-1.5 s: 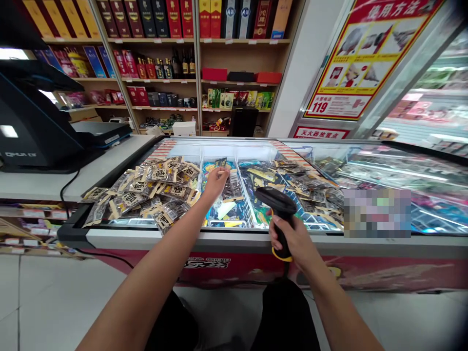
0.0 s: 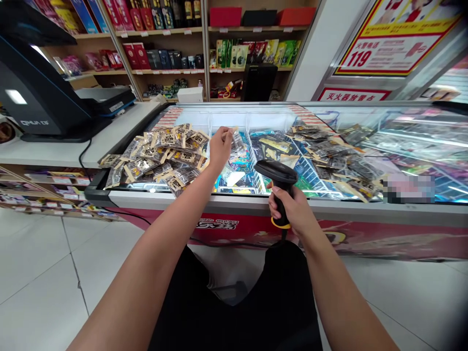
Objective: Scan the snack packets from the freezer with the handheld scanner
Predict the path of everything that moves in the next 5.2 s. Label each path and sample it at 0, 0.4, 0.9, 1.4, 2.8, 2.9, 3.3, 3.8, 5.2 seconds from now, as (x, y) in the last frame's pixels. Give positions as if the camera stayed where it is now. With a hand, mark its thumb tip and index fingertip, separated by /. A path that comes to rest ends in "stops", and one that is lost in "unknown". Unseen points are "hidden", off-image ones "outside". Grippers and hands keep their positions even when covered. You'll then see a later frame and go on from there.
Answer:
black and yellow barcode scanner: (279, 185) (293, 184) (294, 181) (371, 166) (353, 167) (346, 166) (328, 153) (276, 168) (306, 164)
brown and tan snack packet: (235, 142) (212, 93) hidden hidden hidden hidden hidden hidden hidden
brown and tan snack packet: hidden hidden hidden hidden (251, 127) (248, 130) (245, 127) (235, 131) (154, 146)
left hand: (237, 125)/(233, 137) (212, 101)/(210, 105) (184, 129)/(180, 135) (272, 167)/(268, 159) (250, 135)/(241, 141) (247, 138)/(237, 144) (244, 142)/(231, 147) (241, 148)/(227, 149) (157, 149)/(160, 147)
right hand: (265, 184)/(269, 189) (281, 182)/(279, 184) (286, 178)/(281, 182) (363, 161)/(357, 163) (348, 164)/(336, 166) (341, 163)/(333, 166) (318, 152)/(316, 156) (262, 167)/(273, 171) (302, 161)/(299, 163)

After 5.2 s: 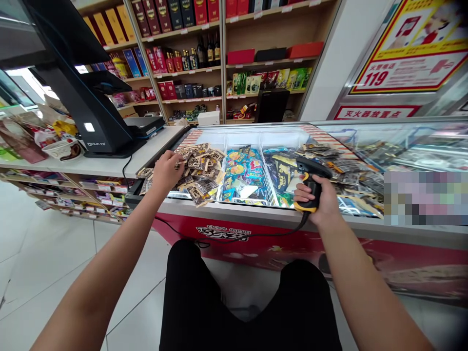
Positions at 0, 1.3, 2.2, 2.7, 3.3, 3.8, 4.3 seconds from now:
black and yellow barcode scanner: (312, 178) (381, 182) (320, 180) (298, 181) (299, 181) (315, 178) (314, 179)
brown and tan snack packet: hidden (319, 172) (254, 150) (250, 150) (254, 147) (217, 141) hidden
left hand: (182, 164)/(184, 162) (324, 175)/(309, 170) (262, 153)/(254, 152) (252, 151)/(247, 147) (251, 155)/(251, 148) (207, 143)/(216, 138) (182, 153)/(182, 153)
right hand: (307, 176)/(306, 178) (380, 178)/(371, 180) (311, 175)/(309, 179) (285, 179)/(290, 184) (289, 180)/(289, 185) (310, 178)/(307, 179) (308, 178)/(306, 179)

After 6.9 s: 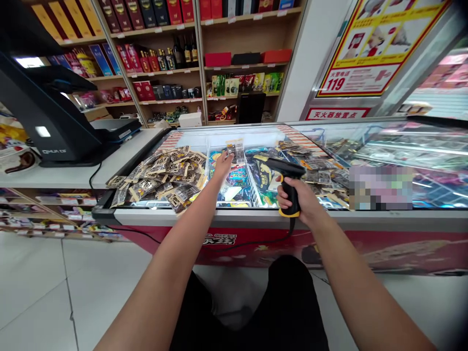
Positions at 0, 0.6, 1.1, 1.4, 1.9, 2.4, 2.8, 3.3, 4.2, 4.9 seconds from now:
black and yellow barcode scanner: (287, 180) (271, 183) (282, 178) (294, 175) (292, 176) (292, 176) (320, 175) (359, 179) (364, 181) (304, 185)
brown and tan snack packet: (235, 152) (233, 152) (238, 150) (248, 148) (180, 142) hidden hidden hidden hidden hidden
brown and tan snack packet: hidden hidden hidden hidden hidden hidden hidden hidden (275, 159) (238, 155)
left hand: (234, 152)/(233, 149) (231, 149)/(229, 149) (236, 152)/(238, 150) (240, 155)/(246, 147) (174, 140)/(179, 138) (186, 140)/(185, 144) (266, 180)/(263, 170) (331, 185)/(305, 172) (267, 163)/(266, 160) (238, 161)/(235, 153)
right hand: (281, 178)/(280, 180) (257, 183)/(270, 188) (273, 176)/(274, 179) (292, 175)/(289, 175) (288, 175)/(285, 175) (289, 175)/(285, 174) (319, 173)/(312, 174) (370, 181)/(358, 178) (370, 182)/(365, 179) (290, 183)/(292, 186)

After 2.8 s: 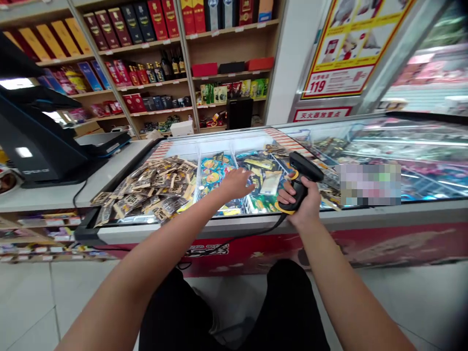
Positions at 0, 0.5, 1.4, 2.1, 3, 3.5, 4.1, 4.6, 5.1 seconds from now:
black and yellow barcode scanner: (302, 177) (339, 178) (344, 181) (287, 189) (260, 193) (284, 180) (283, 181) (362, 191) (416, 217)
brown and tan snack packet: hidden hidden (262, 163) (225, 161) (224, 161) (216, 154) (153, 160) hidden hidden
left hand: (254, 185)/(251, 175) (316, 185)/(292, 173) (254, 167)/(254, 164) (225, 167)/(222, 159) (225, 165)/(218, 159) (210, 159)/(211, 149) (158, 163)/(150, 161) (250, 180)/(249, 176) (303, 191)/(284, 178)
right hand: (300, 176)/(295, 176) (348, 181)/(339, 178) (349, 181)/(345, 178) (273, 188)/(276, 189) (246, 194)/(256, 201) (280, 180)/(278, 180) (275, 180)/(275, 181) (353, 184)/(349, 190) (408, 205)/(397, 216)

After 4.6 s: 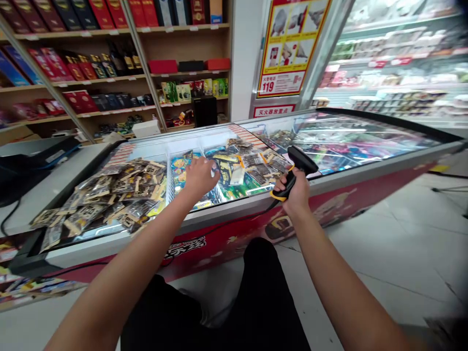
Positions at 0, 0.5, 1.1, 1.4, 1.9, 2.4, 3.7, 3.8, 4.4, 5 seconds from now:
black and yellow barcode scanner: (297, 169) (331, 182) (310, 177) (266, 175) (213, 182) (209, 184) (220, 180) (222, 181) (285, 173) (306, 166)
brown and tan snack packet: hidden hidden (238, 155) (202, 153) (178, 156) (182, 156) hidden hidden (173, 174) (173, 174)
left hand: (216, 173)/(216, 169) (262, 177)/(247, 168) (243, 151)/(239, 152) (200, 147)/(197, 148) (175, 154)/(168, 151) (179, 155)/(171, 150) (167, 177)/(168, 172) (178, 180)/(178, 175) (241, 174)/(246, 161) (243, 166)/(245, 152)
right hand: (290, 164)/(290, 170) (325, 175)/(321, 184) (303, 172)/(302, 180) (256, 175)/(258, 176) (200, 183)/(209, 187) (196, 185)/(209, 193) (213, 179)/(215, 183) (215, 179)/(216, 182) (277, 169)/(276, 173) (298, 163)/(297, 168)

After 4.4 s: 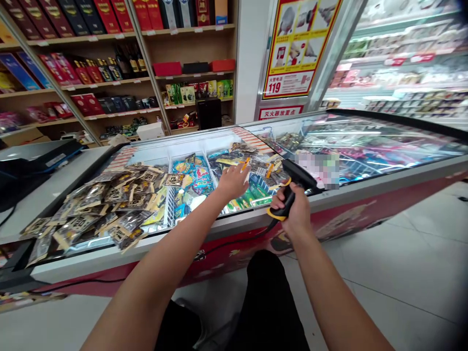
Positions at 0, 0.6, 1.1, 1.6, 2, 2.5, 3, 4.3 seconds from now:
black and yellow barcode scanner: (295, 185) (319, 177) (314, 176) (243, 180) (222, 190) (220, 190) (229, 189) (379, 215)
orange-edged clear snack packet: hidden hidden (207, 150) (191, 161) (194, 159) (194, 159) (185, 152) (175, 176)
left hand: (245, 182)/(250, 168) (247, 173)/(250, 159) (215, 155)/(214, 155) (197, 164)/(194, 162) (201, 164)/(197, 162) (201, 163)/(198, 163) (187, 161)/(189, 160) (259, 179)/(260, 178)
right hand: (286, 181)/(284, 184) (310, 174)/(308, 178) (304, 173)/(304, 176) (230, 180)/(236, 181) (207, 193)/(219, 195) (206, 193)/(220, 199) (214, 191)/(225, 192) (369, 206)/(364, 214)

